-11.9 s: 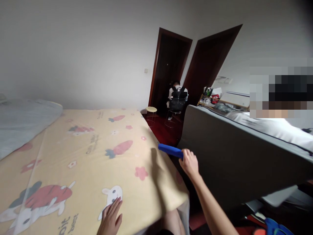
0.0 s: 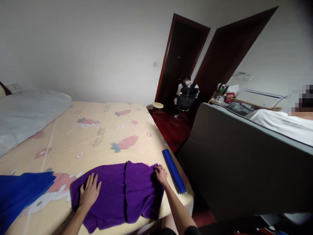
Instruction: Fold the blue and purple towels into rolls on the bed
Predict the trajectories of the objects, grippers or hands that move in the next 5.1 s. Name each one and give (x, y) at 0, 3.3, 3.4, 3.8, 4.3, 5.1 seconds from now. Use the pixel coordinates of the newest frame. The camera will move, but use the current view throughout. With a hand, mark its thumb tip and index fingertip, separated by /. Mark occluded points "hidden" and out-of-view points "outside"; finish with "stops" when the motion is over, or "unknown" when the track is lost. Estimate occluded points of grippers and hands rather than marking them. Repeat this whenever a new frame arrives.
purple towel: (120, 193) (111, 193) (113, 191) (119, 190) stops
right hand: (157, 171)/(155, 168) (153, 160)/(156, 155) (154, 160)/(156, 155) (142, 167)/(142, 160) (140, 166)/(140, 160) (135, 163)/(134, 161)

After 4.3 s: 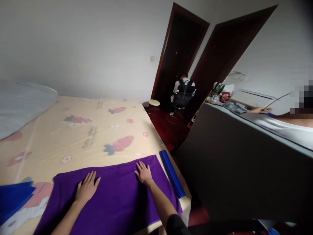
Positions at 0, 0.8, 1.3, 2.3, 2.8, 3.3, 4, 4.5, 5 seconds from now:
purple towel: (112, 197) (114, 195) (115, 193) (111, 196) (108, 199) (107, 202) (110, 204) (112, 203) (114, 193)
left hand: (97, 178)/(95, 171) (111, 172)/(113, 169) (116, 170)/(116, 162) (70, 189)/(62, 183) unknown
right hand: (136, 169)/(136, 162) (130, 166)/(129, 164) (125, 168)/(126, 160) (149, 168)/(151, 161) (161, 205)/(162, 191) (152, 200)/(152, 187) (134, 208)/(134, 193) (159, 202)/(160, 188) (137, 171)/(138, 163)

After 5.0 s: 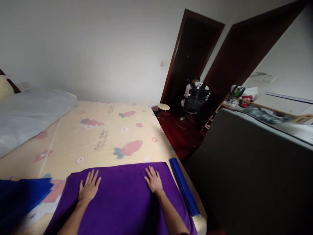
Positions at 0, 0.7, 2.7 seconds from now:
left hand: (98, 178)/(97, 171) (124, 178)/(123, 169) (88, 220)/(83, 203)
right hand: (145, 178)/(146, 169) (132, 178)/(133, 168) (162, 203)/(161, 194)

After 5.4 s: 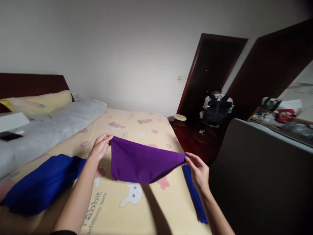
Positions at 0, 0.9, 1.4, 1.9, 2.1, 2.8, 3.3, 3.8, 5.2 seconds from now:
purple towel: (143, 162) (143, 145) (139, 178) (138, 190) stops
right hand: (185, 158)/(186, 154) (175, 134)/(174, 135) (170, 200)/(168, 203) unknown

